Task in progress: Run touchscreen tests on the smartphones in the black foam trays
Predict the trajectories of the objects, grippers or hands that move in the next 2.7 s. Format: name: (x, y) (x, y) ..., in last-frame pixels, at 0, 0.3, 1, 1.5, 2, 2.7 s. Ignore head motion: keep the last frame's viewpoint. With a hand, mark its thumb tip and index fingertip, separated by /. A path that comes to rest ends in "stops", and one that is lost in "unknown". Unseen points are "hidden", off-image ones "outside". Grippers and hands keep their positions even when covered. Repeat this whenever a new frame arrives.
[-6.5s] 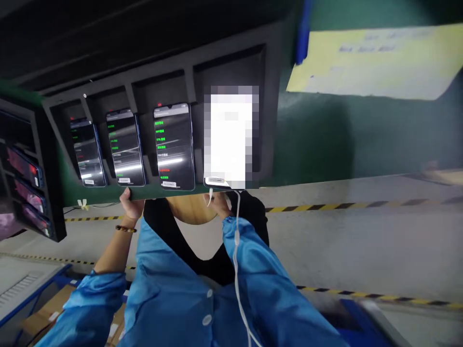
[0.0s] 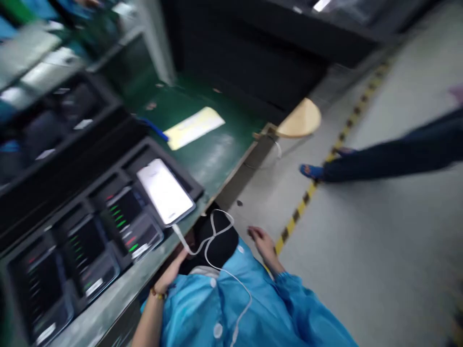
white earphone cable: (210, 255) (210, 255) (210, 255) (210, 273) (206, 283) (199, 274)
left hand: (188, 252)/(190, 249) (163, 340)/(171, 316) outside (164, 247)/(184, 224) (152, 237)/(183, 225) (153, 231)/(183, 232)
right hand: (247, 218)/(247, 224) (226, 198)/(225, 195) (165, 178)/(159, 158) (171, 188)/(165, 167) (173, 192)/(166, 169) (174, 191)/(169, 171)

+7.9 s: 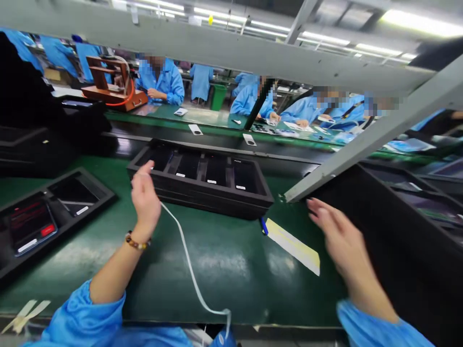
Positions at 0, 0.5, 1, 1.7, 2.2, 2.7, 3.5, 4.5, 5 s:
black foam tray: (203, 171) (202, 178) (187, 263) (192, 255) stops
white earphone cable: (191, 270) (194, 313) outside outside outside (125, 340) (158, 322) (174, 338) (172, 336)
smartphone: (158, 159) (154, 165) (132, 244) (143, 237) stops
smartphone: (187, 165) (188, 174) (169, 255) (173, 247) stops
smartphone: (216, 171) (220, 181) (207, 266) (210, 254) stops
smartphone: (245, 176) (252, 187) (249, 275) (241, 255) stops

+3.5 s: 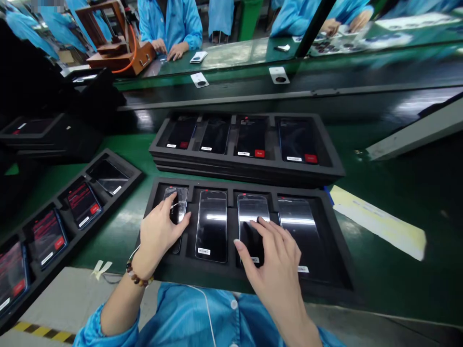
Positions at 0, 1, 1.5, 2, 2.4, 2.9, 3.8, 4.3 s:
white earphone cable: (201, 292) (219, 307) (216, 306) (216, 301) (216, 305) (216, 304) (221, 301) (218, 301)
smartphone: (174, 217) (174, 217) (174, 217) (174, 217) (174, 217) (174, 217) (171, 220) (167, 231)
smartphone: (302, 238) (302, 238) (302, 238) (302, 238) (302, 238) (302, 238) (315, 243) (312, 257)
left hand: (185, 213)/(176, 195) (164, 210)/(156, 210) (165, 213)/(159, 210) (180, 224)/(178, 211) (198, 210)/(190, 197) (157, 219)/(156, 207) (178, 217)/(170, 211) (163, 218)/(154, 218)
right hand: (241, 242)/(251, 224) (208, 244)/(214, 226) (206, 251)/(214, 229) (272, 243)/(267, 218) (325, 266)/(312, 242) (311, 244)/(308, 227) (305, 225)/(309, 204) (292, 251)/(299, 225)

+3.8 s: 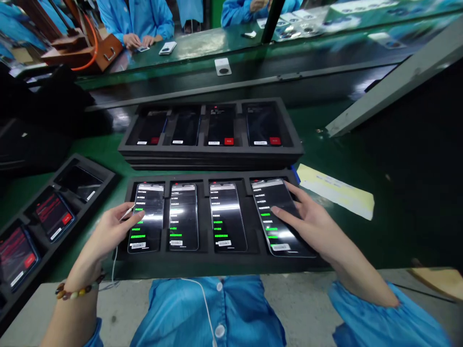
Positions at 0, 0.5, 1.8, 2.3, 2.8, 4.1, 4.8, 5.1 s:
white earphone cable: (200, 286) (200, 286) (183, 289) (185, 289) (182, 296) (241, 332) stops
smartphone: (146, 218) (146, 228) stops
smartphone: (183, 217) (183, 217) (180, 216) (185, 232) stops
smartphone: (281, 218) (278, 231) (282, 229) stops
left hand: (151, 213)/(147, 209) (138, 217)/(132, 218) (125, 217)/(126, 218) (126, 218)/(126, 220) (143, 273)/(146, 276) (305, 284)/(297, 288) stops
right hand: (272, 203)/(278, 184) (260, 229)/(268, 204) (178, 226)/(188, 195) (189, 226)/(189, 194) (298, 229)/(301, 216) (280, 190)/(265, 183) (278, 197)/(267, 186) (273, 251)/(273, 202)

